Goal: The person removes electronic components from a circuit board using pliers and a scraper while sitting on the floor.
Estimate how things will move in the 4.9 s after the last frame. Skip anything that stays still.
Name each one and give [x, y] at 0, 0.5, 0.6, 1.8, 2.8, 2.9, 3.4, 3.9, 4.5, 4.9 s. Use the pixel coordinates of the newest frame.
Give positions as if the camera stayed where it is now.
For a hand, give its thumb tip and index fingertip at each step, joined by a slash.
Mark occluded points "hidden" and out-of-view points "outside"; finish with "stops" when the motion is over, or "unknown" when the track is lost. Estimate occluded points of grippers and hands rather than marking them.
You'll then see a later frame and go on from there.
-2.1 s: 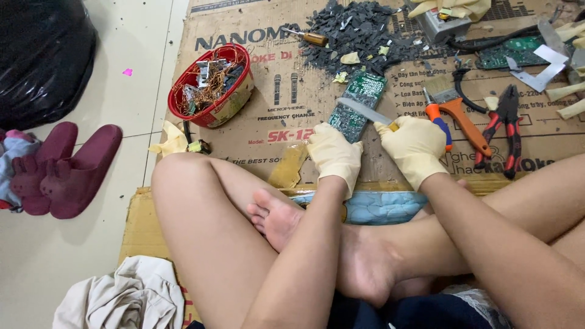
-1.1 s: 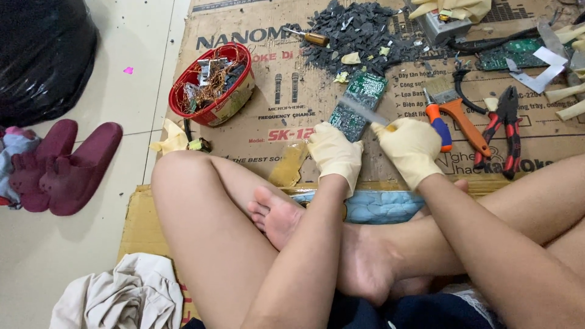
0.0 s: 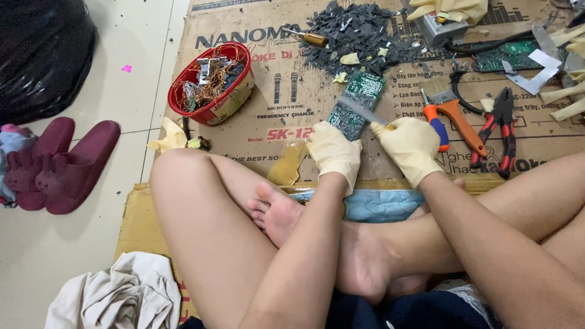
yellow-handled knife: [377, 119] [369, 128] [370, 124] [371, 130] [368, 130] [368, 129] [374, 127] [358, 133] [356, 152] [351, 153]
left hand: [360, 143]/[320, 126] [359, 143]/[319, 124] [360, 143]/[319, 125] [361, 142]/[324, 127] [364, 130]/[326, 125] [362, 133]/[323, 126] [366, 135]/[331, 130] [331, 138]/[308, 142] [328, 152]/[324, 155] [325, 151]/[321, 154]
right hand: [373, 124]/[391, 132] [366, 134]/[380, 143] [365, 127]/[378, 147] [367, 136]/[384, 143] [368, 134]/[381, 146] [368, 134]/[382, 144] [371, 135]/[393, 140] [355, 142]/[369, 138] [362, 157]/[365, 157] [355, 159]/[365, 162]

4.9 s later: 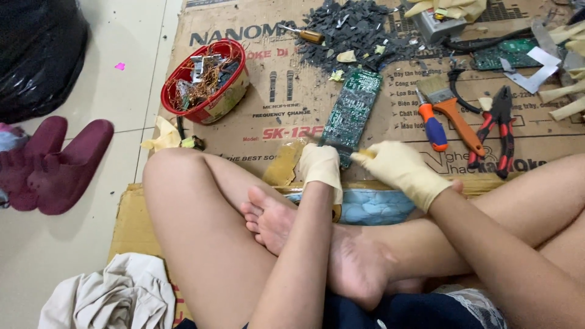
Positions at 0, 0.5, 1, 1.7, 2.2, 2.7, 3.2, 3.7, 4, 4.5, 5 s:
long green circuit board: [350, 117] [358, 116] [353, 116] [352, 116] [355, 118] [353, 116] [355, 117] [356, 116] [358, 109] [359, 109] [365, 106]
yellow-handled knife: [353, 151] [377, 131] [400, 112] [366, 132] [371, 135] [360, 148] [359, 143] [363, 140] [379, 125] [367, 126] [422, 99]
left hand: [326, 149]/[322, 151] [329, 149]/[327, 151] [327, 149]/[324, 150] [328, 146]/[325, 149] [330, 149]/[327, 151] [328, 148]/[325, 148] [329, 149]/[327, 150] [333, 148]/[331, 149] [332, 148]/[337, 145] [347, 144]/[335, 143] [354, 143]/[339, 141]
right hand: [357, 157]/[366, 160] [374, 133]/[387, 143] [394, 116]/[401, 132] [360, 138]/[371, 148] [364, 141]/[379, 150] [356, 154]/[368, 157] [360, 150]/[373, 153] [365, 146]/[380, 153] [377, 130]/[383, 153] [367, 130]/[381, 144] [416, 102]/[413, 131]

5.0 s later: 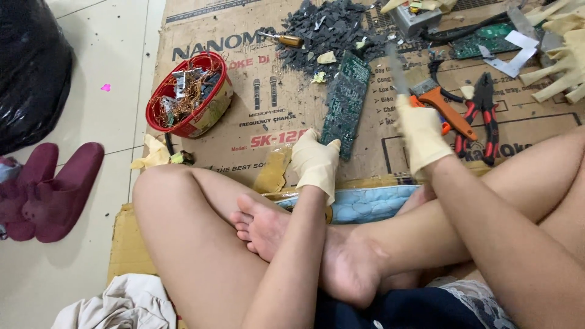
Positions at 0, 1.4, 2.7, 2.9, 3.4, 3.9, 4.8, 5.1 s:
yellow-handled knife: [402, 91] [355, 103] [364, 107] [374, 97] [379, 114] [389, 113] [409, 87] [393, 111]
right hand: [397, 95]/[397, 124] [360, 117]/[360, 103] [364, 118]/[375, 125] [373, 111]/[384, 118] [382, 129]/[394, 128] [390, 120]/[398, 122] [407, 100]/[423, 112] [395, 119]/[408, 125]

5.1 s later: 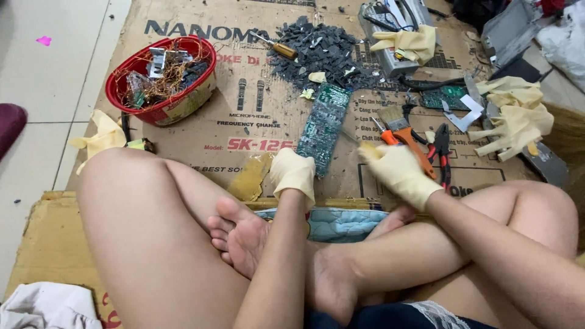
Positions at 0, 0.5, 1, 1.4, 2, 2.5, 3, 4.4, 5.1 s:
yellow-handled knife: [361, 144] [358, 141] [340, 141] [356, 128] [345, 129] [352, 130] [358, 116] [332, 137] [371, 124]
left hand: [307, 162]/[297, 163] [301, 163]/[293, 162] [303, 164]/[293, 163] [307, 164]/[295, 164] [304, 165]/[292, 164] [306, 166]/[291, 164] [304, 166]/[294, 165] [307, 166]/[294, 163] [296, 144]/[293, 137]
right hand: [364, 152]/[371, 159] [358, 145]/[365, 160] [345, 154]/[358, 156] [360, 142]/[362, 140] [354, 138]/[353, 152] [355, 143]/[358, 155] [365, 140]/[365, 146] [335, 159]/[343, 169] [370, 144]/[377, 150]

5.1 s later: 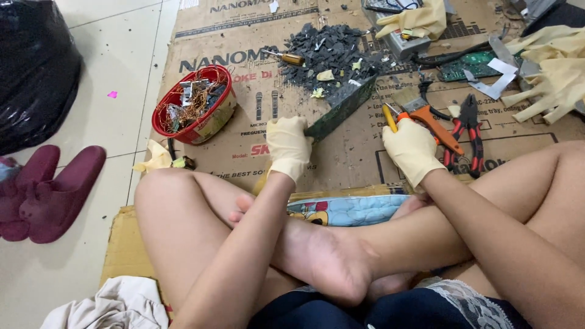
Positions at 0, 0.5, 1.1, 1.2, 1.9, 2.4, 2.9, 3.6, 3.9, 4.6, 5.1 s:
long green circuit board: [336, 111] [333, 119] [343, 132] [344, 130] [344, 127] [358, 117] [346, 152] [338, 157] stops
orange and blue screwdriver: [405, 119] [409, 125] [409, 125] [409, 125] [406, 122] [418, 115] [408, 147] [403, 163] [404, 168] [394, 174] [400, 174]
left hand: [308, 139]/[304, 133] [299, 143]/[305, 142] [331, 160]/[315, 148] [337, 157]/[318, 140] [369, 138]/[330, 105] [380, 128]/[352, 132] [359, 172]/[336, 148] [366, 166]/[345, 140] [365, 167]/[343, 137] [364, 175]/[347, 138] [374, 176]/[349, 138]
right hand: [386, 127]/[396, 133] [418, 125]/[423, 136] [417, 127]/[418, 132] [415, 127]/[415, 134] [408, 127]/[414, 123] [414, 123]/[417, 125] [396, 150]/[403, 144] [394, 162]/[401, 168] [396, 171]/[404, 178] [386, 179]/[392, 184] [388, 170]/[403, 184]

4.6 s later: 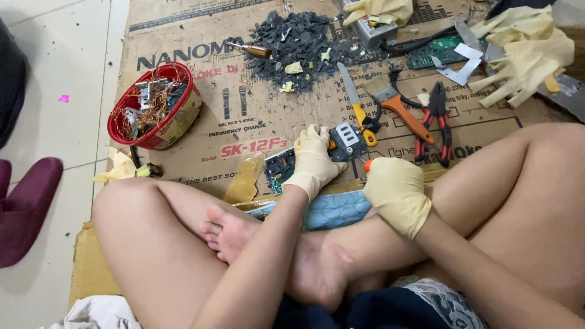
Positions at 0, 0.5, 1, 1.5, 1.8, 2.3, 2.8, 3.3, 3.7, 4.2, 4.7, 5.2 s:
long green circuit board: [315, 155] [317, 157] [284, 152] [280, 153] stops
orange and blue screwdriver: [373, 169] [379, 167] [365, 152] [343, 155] [341, 153] [343, 150] [337, 151] [338, 149] [330, 159] [331, 156] [338, 148] [329, 153]
left hand: [345, 169]/[326, 132] [354, 170]/[327, 132] [315, 154]/[290, 130] [312, 153]/[284, 130] [313, 153]/[285, 126] [312, 154]/[286, 127] stops
right hand: [366, 173]/[373, 177] [368, 164]/[383, 176] [355, 157]/[363, 158] [336, 153]/[344, 156] [332, 151]/[342, 160] [335, 150]/[345, 156] [337, 157]/[341, 158] [329, 149]/[341, 157] [325, 144]/[324, 159] [327, 138]/[325, 156] [328, 154]/[343, 158] [325, 136]/[325, 148]

